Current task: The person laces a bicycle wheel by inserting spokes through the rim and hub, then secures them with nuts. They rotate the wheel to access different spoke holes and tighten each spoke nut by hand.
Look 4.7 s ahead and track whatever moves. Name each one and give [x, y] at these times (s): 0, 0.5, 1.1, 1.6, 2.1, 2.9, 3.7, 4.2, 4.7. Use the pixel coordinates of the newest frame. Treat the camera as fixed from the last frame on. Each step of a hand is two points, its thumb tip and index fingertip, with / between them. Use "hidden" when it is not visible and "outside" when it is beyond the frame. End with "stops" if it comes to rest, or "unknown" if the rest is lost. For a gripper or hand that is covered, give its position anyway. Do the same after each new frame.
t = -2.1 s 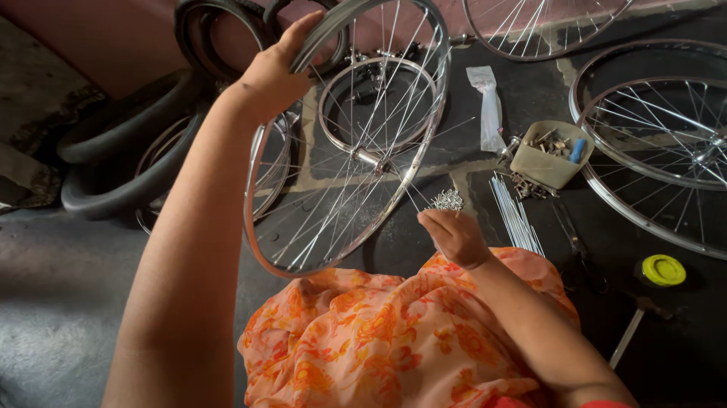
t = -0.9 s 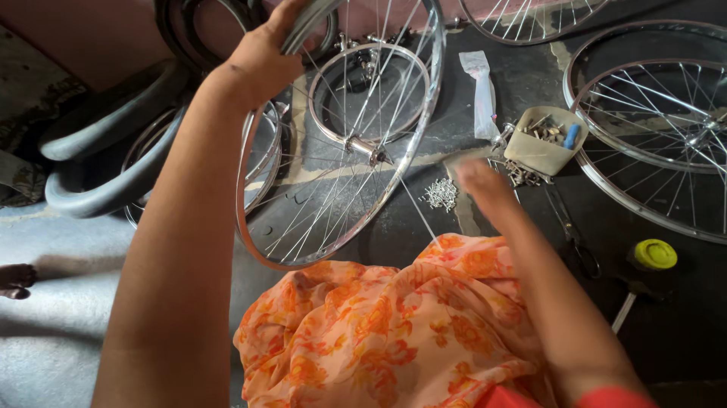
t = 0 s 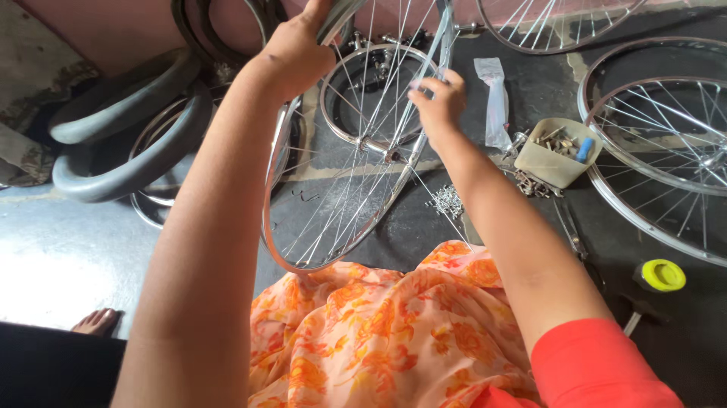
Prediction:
partly laced silver bicycle wheel: [359, 125] [362, 124] [358, 123] [354, 127] [343, 137] [332, 149] [336, 139] [333, 131] [340, 131]
left hand: [319, 57]/[336, 5] [336, 45]/outside [359, 29]/outside [352, 42]/outside [326, 84]/[318, 44] [305, 148]/[310, 128] [291, 188]/[307, 145] [284, 187]/[295, 152] [324, 154]/[327, 137]
right hand: [408, 87]/[412, 78] [422, 97]/[429, 82] [372, 127]/[342, 95] [361, 108]/[373, 107] [349, 100]/[346, 94] [326, 155]/[323, 138] [432, 209]/[431, 211] [428, 218]/[426, 218] [497, 182]/[498, 179]

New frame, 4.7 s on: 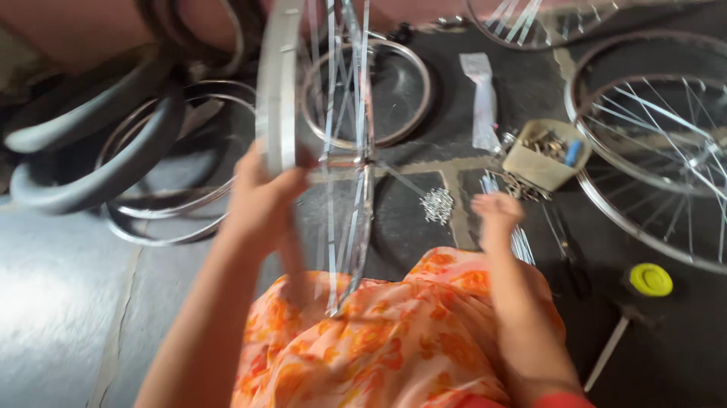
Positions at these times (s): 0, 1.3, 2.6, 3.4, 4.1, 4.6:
partly laced silver bicycle wheel: [318, 150] [367, 166] [359, 172] [354, 172] [361, 169] [364, 168]
left hand: [301, 175]/[304, 156] [413, 216]/[422, 214] [414, 219]/[419, 215] [407, 220]/[418, 211] stops
right hand: [486, 188]/[487, 185] [423, 315]/[422, 305] [424, 233]/[418, 223] [416, 243]/[408, 232] [444, 268]/[467, 238] [433, 277]/[453, 245]

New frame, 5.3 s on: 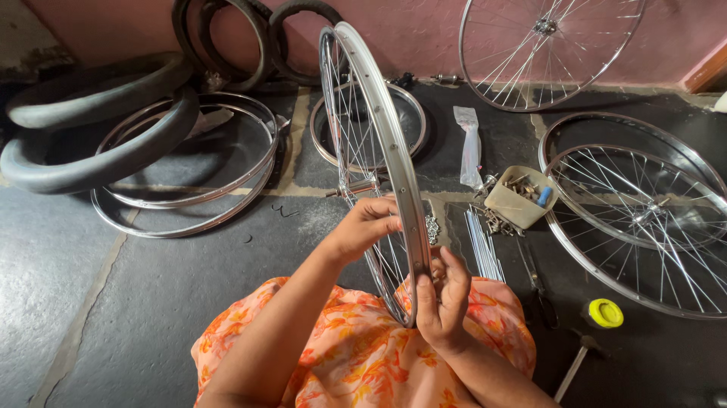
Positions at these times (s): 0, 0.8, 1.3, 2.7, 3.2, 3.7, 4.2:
partly laced silver bicycle wheel: [373, 177] [376, 176] [382, 177] [380, 177] [379, 175] [384, 177] [388, 176]
left hand: [404, 226]/[412, 224] [404, 212]/[407, 218] [412, 211]/[415, 216] [413, 209]/[418, 205] [414, 210]/[423, 205] [411, 211]/[429, 194] [414, 208]/[431, 199]
right hand: [425, 280]/[443, 251] [426, 254]/[442, 221] [428, 218]/[424, 206] [422, 212]/[424, 199] [428, 218]/[427, 209] [434, 238]/[466, 212] [438, 237]/[465, 215]

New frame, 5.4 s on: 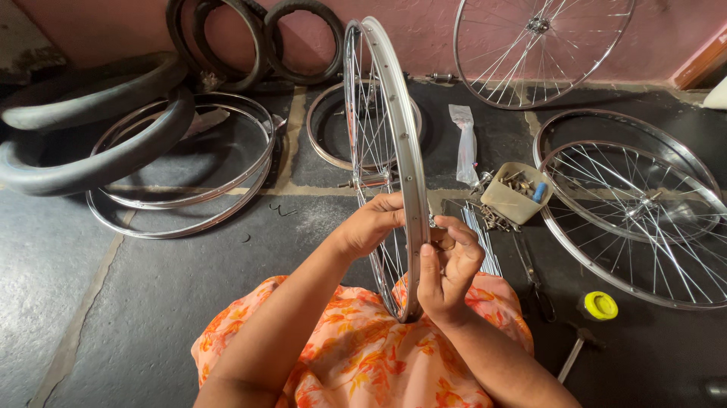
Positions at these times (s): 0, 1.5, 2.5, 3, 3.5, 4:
partly laced silver bicycle wheel: [384, 171] [327, 152] [342, 156] [352, 158] stops
left hand: [409, 216]/[425, 212] [257, 205]/[262, 166] [272, 219]/[289, 176] [282, 224]/[304, 179] [287, 227]/[305, 185] [280, 239]/[298, 192]
right hand: [427, 248]/[453, 229] [357, 241]/[349, 228] [377, 150]/[378, 143] [369, 143]/[371, 141] [349, 163]/[338, 141] [352, 155]/[358, 146]

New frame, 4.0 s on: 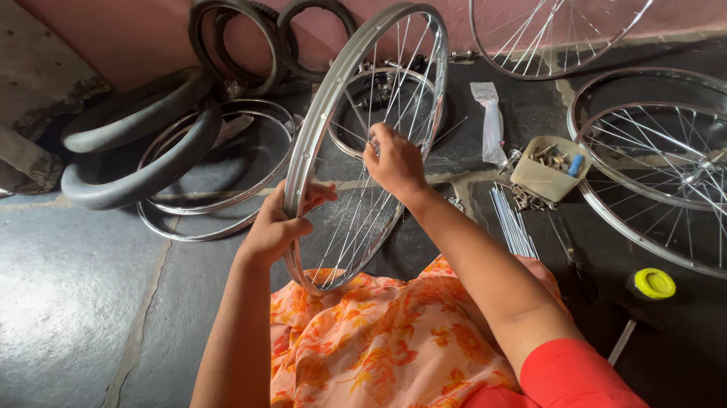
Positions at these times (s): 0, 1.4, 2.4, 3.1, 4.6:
partly laced silver bicycle wheel: [367, 148] [363, 158] [362, 160] [358, 145] [400, 162]
left hand: [305, 231]/[317, 184] [329, 186]/[346, 156] [311, 216]/[324, 188] [324, 212]/[350, 178] [431, 186]/[443, 188]
right hand: [370, 143]/[375, 134] [372, 172]/[362, 165] [475, 196]/[470, 195] [431, 220]/[434, 225] [428, 293]/[427, 288]

